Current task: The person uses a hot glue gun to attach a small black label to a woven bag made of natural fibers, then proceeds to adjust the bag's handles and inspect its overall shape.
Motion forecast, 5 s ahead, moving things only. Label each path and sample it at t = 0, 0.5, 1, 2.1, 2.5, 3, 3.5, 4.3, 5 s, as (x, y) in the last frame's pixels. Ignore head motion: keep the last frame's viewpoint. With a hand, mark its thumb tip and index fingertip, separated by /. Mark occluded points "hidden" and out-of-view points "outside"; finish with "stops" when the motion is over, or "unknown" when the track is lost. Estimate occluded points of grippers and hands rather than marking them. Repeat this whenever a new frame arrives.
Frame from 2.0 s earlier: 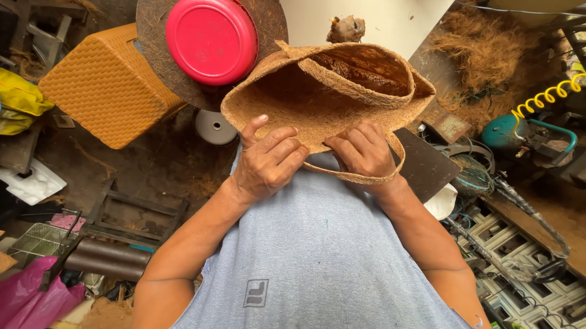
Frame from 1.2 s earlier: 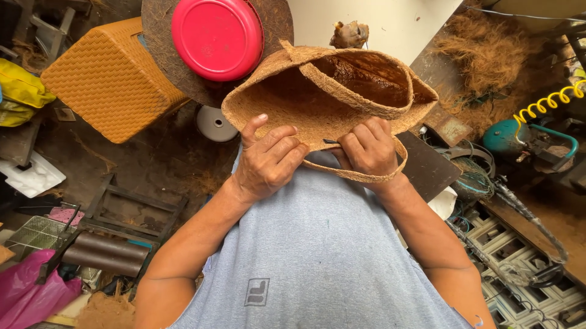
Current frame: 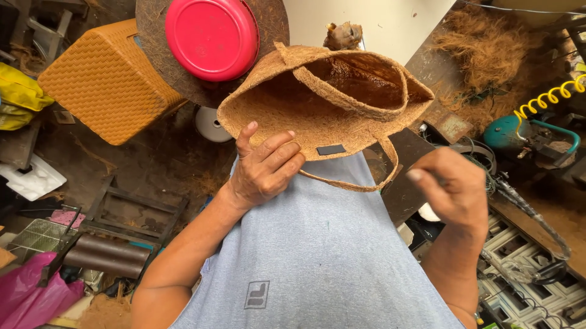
woven brown fiber bag with handles: (325, 101) (321, 104) (336, 85) (337, 77) (390, 88) (524, 173) outside outside outside
left hand: (293, 155)/(301, 160) (300, 156)/(301, 156) (320, 138)/(316, 145) (386, 127)/(365, 109) (360, 164)/(427, 136) (397, 300)/(419, 307) outside (571, 255)/(570, 267) outside
right hand: (413, 172)/(415, 177) (423, 149)/(412, 144) (333, 143)/(330, 132) (374, 120)/(368, 94) (408, 164)/(418, 147) outside/(462, 294) outside outside outside

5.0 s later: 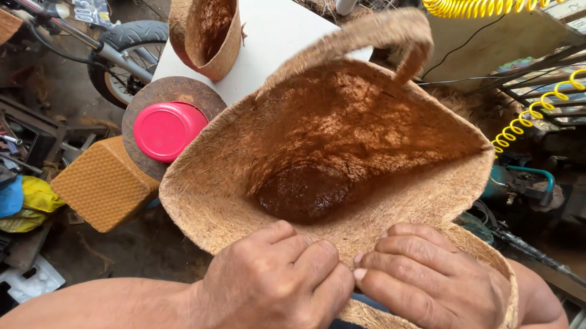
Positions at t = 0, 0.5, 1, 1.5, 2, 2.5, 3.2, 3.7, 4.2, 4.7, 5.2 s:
woven brown fiber bag with handles: (325, 164) (318, 157) (315, 157) (313, 155) (317, 157) (319, 160) (320, 160) (312, 152) (315, 155) (312, 172) (309, 183)
left hand: (347, 261)/(318, 290) (335, 250)/(317, 264) (320, 241)/(307, 264) (326, 243)/(316, 267) (332, 246)/(315, 273) (355, 254)/(333, 244) (325, 241)/(311, 268) (316, 233)/(304, 253) (314, 231)/(309, 234) (317, 258)/(295, 281) (324, 278)/(322, 263)
right hand: (390, 297)/(362, 276) (365, 262)/(343, 228) (367, 267)/(357, 241) (352, 279)/(342, 251) (350, 273)/(345, 243) (353, 268)/(359, 240) (357, 284)/(344, 246) (351, 276)/(336, 241) (347, 260)/(335, 232) (361, 277)/(364, 269) (355, 289)/(351, 281)

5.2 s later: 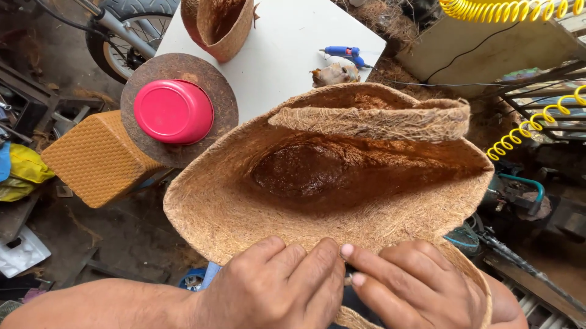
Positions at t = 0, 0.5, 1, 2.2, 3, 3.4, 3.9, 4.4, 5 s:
woven brown fiber bag with handles: (328, 178) (327, 161) (336, 152) (281, 146) (268, 154) (266, 147) (256, 125) (252, 100) (245, 107)
left hand: (341, 275)/(337, 259) (334, 245)/(333, 231) (294, 218)/(286, 228) (261, 190)/(264, 195) (255, 201)/(260, 199) (256, 186)/(261, 186) (229, 175)/(194, 143) (289, 161)/(229, 127) (271, 154)/(229, 117)
right hand: (366, 288)/(362, 279) (354, 274)/(345, 246) (342, 237)/(329, 216) (386, 164)/(393, 143) (347, 156)/(338, 139) (336, 145)/(335, 127) (335, 115)/(329, 116) (301, 152)/(303, 141) (273, 140)/(278, 102)

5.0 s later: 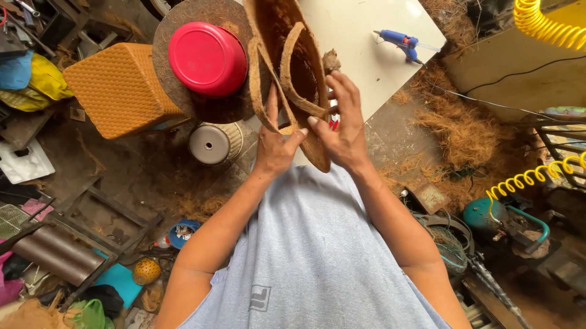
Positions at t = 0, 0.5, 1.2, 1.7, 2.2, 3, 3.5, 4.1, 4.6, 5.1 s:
woven brown fiber bag with handles: (291, 73) (290, 77) (290, 79) (295, 104) (296, 93) (294, 93) (290, 97) (292, 99) (290, 82) (288, 87)
left hand: (304, 129)/(271, 80) (301, 133)/(293, 85) (286, 134)/(286, 86) (259, 117)/(281, 95) (249, 86)/(276, 83) (239, 108)/(252, 63) (234, 124)/(232, 91) (232, 111)/(231, 95) (229, 73)/(221, 57) (216, 42)/(199, 67)
right hand: (310, 115)/(328, 76) (303, 127)/(301, 90) (288, 128)/(292, 92) (330, 113)/(315, 111) (327, 109)/(330, 103) (338, 83)/(335, 71) (335, 85)/(348, 45) (344, 94)/(334, 49) (346, 51)/outside (341, 47)/outside

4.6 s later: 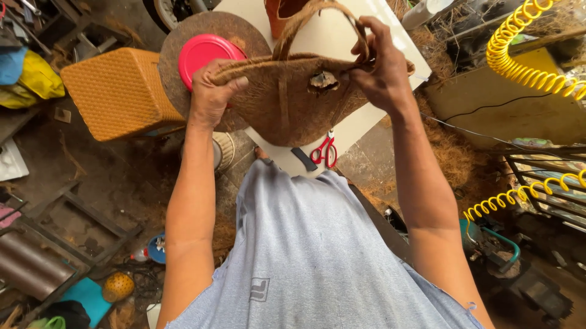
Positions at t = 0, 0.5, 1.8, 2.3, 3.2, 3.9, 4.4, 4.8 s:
woven brown fiber bag with handles: (304, 93) (302, 96) (322, 90) (331, 93) (370, 99) (355, 82) (351, 86) (345, 83)
blue hot glue gun: (394, 70) (394, 70) (394, 70) (394, 70) (394, 70) (455, 75) (368, 142) (355, 116)
left hand: (248, 80)/(242, 65) (242, 51)/(223, 72) (297, 85)/(307, 60) (289, 86)/(310, 65) (332, 98)/(334, 84) (321, 102)/(313, 89) (321, 116)/(316, 98) (308, 115)/(305, 98)
right hand: (356, 70)/(362, 20) (352, 65)/(366, 6) (355, 97)/(363, 56) (355, 123)/(357, 112) (407, 99)/(424, 83) (447, 82)/(454, 75) (373, 164)/(364, 152) (354, 133)/(372, 111)

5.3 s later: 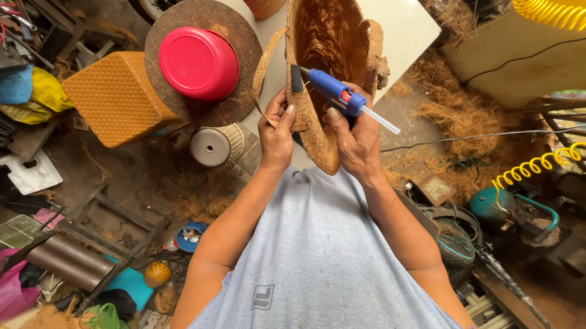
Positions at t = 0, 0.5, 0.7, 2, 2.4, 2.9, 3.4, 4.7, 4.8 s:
woven brown fiber bag with handles: (330, 64) (328, 69) (329, 70) (319, 66) (319, 66) (302, 75) (319, 75) (317, 74) (313, 74)
blue hot glue gun: (336, 92) (331, 89) (331, 89) (360, 101) (351, 90) (345, 150) (312, 139) (316, 101) (309, 103)
left hand: (294, 106)/(289, 82) (294, 108)/(288, 85) (296, 107)/(290, 83) (329, 134)/(315, 99) (331, 149)/(339, 114) (279, 93)/(238, 74) (289, 109)/(268, 79) (279, 121)/(273, 87) (276, 121)/(273, 87)
right hand: (333, 107)/(343, 83) (325, 103)/(337, 88) (326, 101)/(336, 90) (364, 116)/(349, 100) (358, 107)/(351, 86) (346, 174)/(349, 134) (310, 160)/(314, 124) (311, 121)/(323, 93) (306, 118)/(320, 91)

